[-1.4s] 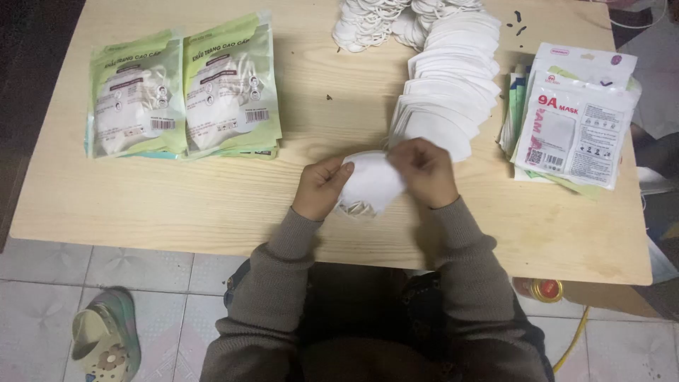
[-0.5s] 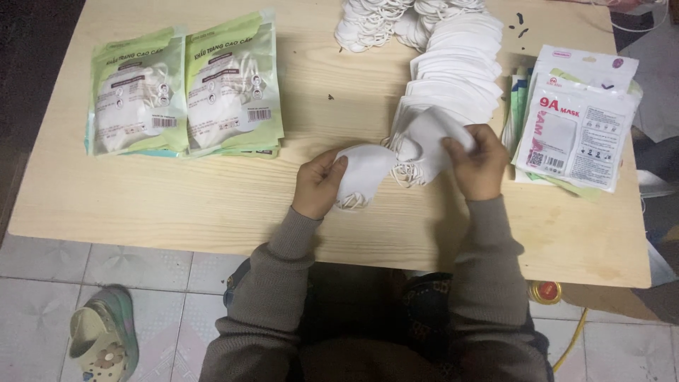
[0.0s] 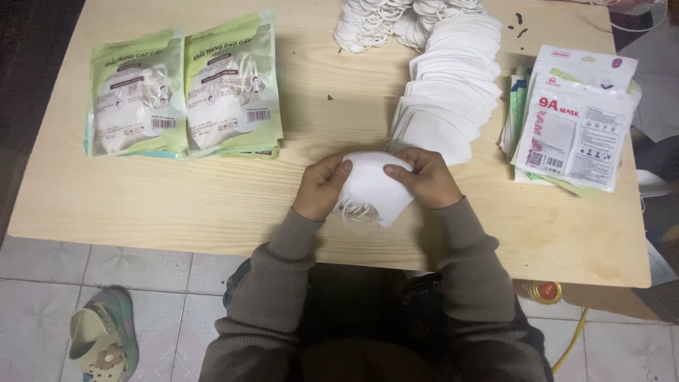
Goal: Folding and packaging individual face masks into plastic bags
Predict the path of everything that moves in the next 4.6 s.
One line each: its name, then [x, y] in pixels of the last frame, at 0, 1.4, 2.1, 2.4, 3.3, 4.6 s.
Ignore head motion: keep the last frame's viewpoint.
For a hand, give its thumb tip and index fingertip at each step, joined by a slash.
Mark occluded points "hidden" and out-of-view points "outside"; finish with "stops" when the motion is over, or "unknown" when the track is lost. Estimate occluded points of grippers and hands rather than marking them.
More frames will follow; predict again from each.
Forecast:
white folded face mask: [436, 135] [440, 144] [378, 188] hidden hidden hidden
white folded face mask: hidden hidden [431, 133] [431, 133] [425, 141] [379, 188]
right hand: [386, 168]/[390, 164] [466, 133]/[476, 128] [388, 167]/[393, 159] [413, 145]/[418, 135] [449, 135]/[457, 135] [386, 168]/[387, 161]

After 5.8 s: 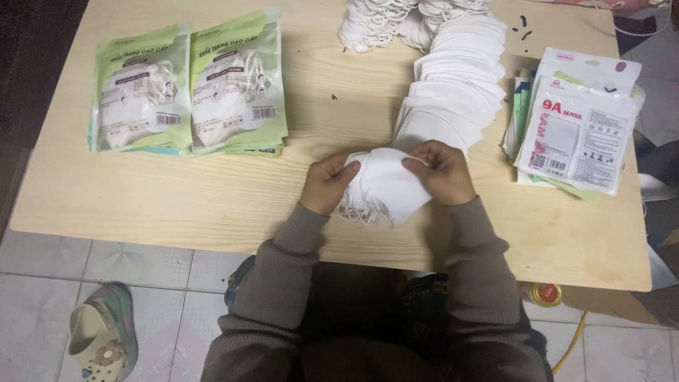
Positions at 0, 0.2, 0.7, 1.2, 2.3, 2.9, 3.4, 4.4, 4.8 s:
stack of white face masks: [371, 186] [379, 189] [378, 187] [378, 186] [376, 184] [377, 188] [375, 189] [380, 184] [392, 181]
white folded face mask: [398, 184] [385, 188] hidden hidden hidden hidden hidden hidden hidden
white folded face mask: hidden [435, 132] [426, 139] [426, 143] [387, 181] hidden hidden hidden hidden
white folded face mask: hidden hidden hidden hidden hidden hidden [433, 131] [422, 171] [397, 180]
left hand: [359, 161]/[363, 153] [363, 163]/[365, 154] [360, 162]/[363, 155] [362, 163]/[363, 154] [354, 158]/[359, 151] [356, 160]/[358, 151] [364, 173]/[359, 143] [369, 163]/[379, 156] [377, 162]/[381, 161]
right hand: [406, 161]/[410, 154] [396, 166]/[399, 158] [441, 145]/[455, 130] [449, 138]/[454, 134] [401, 167]/[402, 157] [415, 164]/[415, 159] [391, 169]/[395, 162] [441, 154]/[447, 148] [412, 159]/[420, 154]

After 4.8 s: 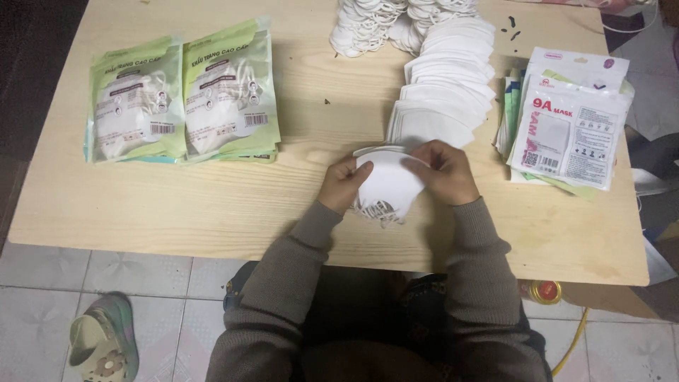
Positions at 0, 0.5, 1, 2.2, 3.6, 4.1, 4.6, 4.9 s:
stack of white face masks: [386, 183] [384, 181] [369, 173] [377, 175] [376, 174] [375, 175] [360, 178] [374, 175]
white folded face mask: [433, 127] [428, 134] [433, 145] [379, 172] hidden hidden hidden hidden
white folded face mask: hidden hidden hidden hidden [427, 132] [428, 136] [403, 160] [378, 170]
left hand: [370, 164]/[375, 163] [360, 159]/[368, 155] [337, 157]/[346, 151] [347, 155]/[357, 149] stops
right hand: [405, 160]/[412, 155] [447, 143]/[462, 127] [473, 129]/[480, 130] [445, 145]/[462, 127] [447, 143]/[461, 123] [460, 132]/[463, 131] [426, 143]/[432, 138] [405, 156]/[409, 154]

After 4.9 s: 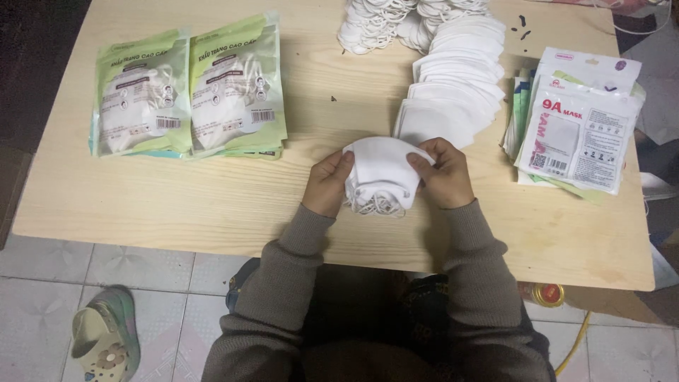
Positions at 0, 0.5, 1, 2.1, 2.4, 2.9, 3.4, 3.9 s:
stack of white face masks: [380, 174] [381, 175] [382, 174] [378, 173] [378, 174] [354, 156] stops
white folded face mask: [434, 123] [434, 123] [431, 133] [394, 165] [379, 170] hidden hidden hidden
left hand: [349, 151]/[361, 150] [353, 153]/[362, 147] [352, 153]/[360, 146] [348, 152]/[357, 146] [354, 153]/[362, 146] [310, 148]/[319, 137] stops
right hand: [412, 155]/[416, 154] [433, 139]/[446, 133] [449, 143]/[461, 132] [420, 150]/[426, 148] [408, 155]/[412, 154] [389, 173]/[412, 148] [388, 174]/[406, 150] [429, 146]/[445, 136]

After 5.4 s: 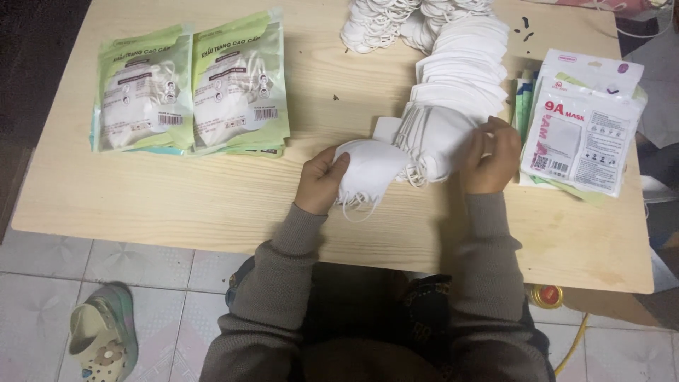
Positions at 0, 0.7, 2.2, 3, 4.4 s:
stack of white face masks: [369, 171] [377, 178] [378, 180] stops
white folded face mask: [448, 140] [387, 180] hidden hidden hidden
white folded face mask: hidden hidden [443, 130] [434, 144] [384, 182]
left hand: [346, 152]/[352, 143] [352, 154]/[359, 147] [357, 152]/[363, 145] [354, 156]/[360, 148] [361, 159]/[362, 143]
right hand: [479, 128]/[480, 130] [407, 162]/[410, 153] [405, 165]/[410, 161] [458, 144]/[468, 140] [446, 147]/[467, 129]

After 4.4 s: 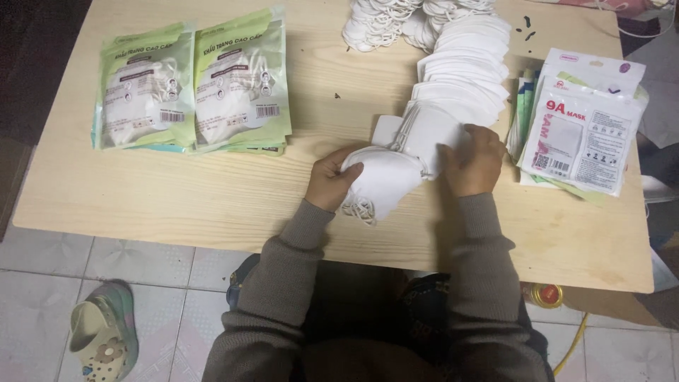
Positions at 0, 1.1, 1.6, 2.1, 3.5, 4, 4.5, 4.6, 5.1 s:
white folded face mask: [433, 138] [394, 177] [383, 178] hidden hidden hidden hidden hidden hidden
white folded face mask: hidden hidden [430, 131] [435, 138] [396, 181] hidden hidden hidden hidden
white folded face mask: hidden hidden hidden hidden [436, 123] [434, 135] [421, 164] [409, 172] [388, 174]
left hand: [361, 158]/[362, 142] [357, 156]/[358, 145] [364, 159]/[365, 147] [359, 161]/[373, 153] [362, 162]/[366, 162] [363, 159]/[367, 159] [362, 157]/[368, 147] [361, 154]/[369, 144] [361, 158]/[369, 151]
right hand: [446, 146]/[468, 128] [415, 158]/[422, 155] [438, 143]/[450, 133] [453, 144]/[467, 139] [418, 150]/[423, 141] [461, 139]/[472, 135] [444, 141]/[453, 138] [431, 149]/[436, 147] [410, 157]/[418, 153]

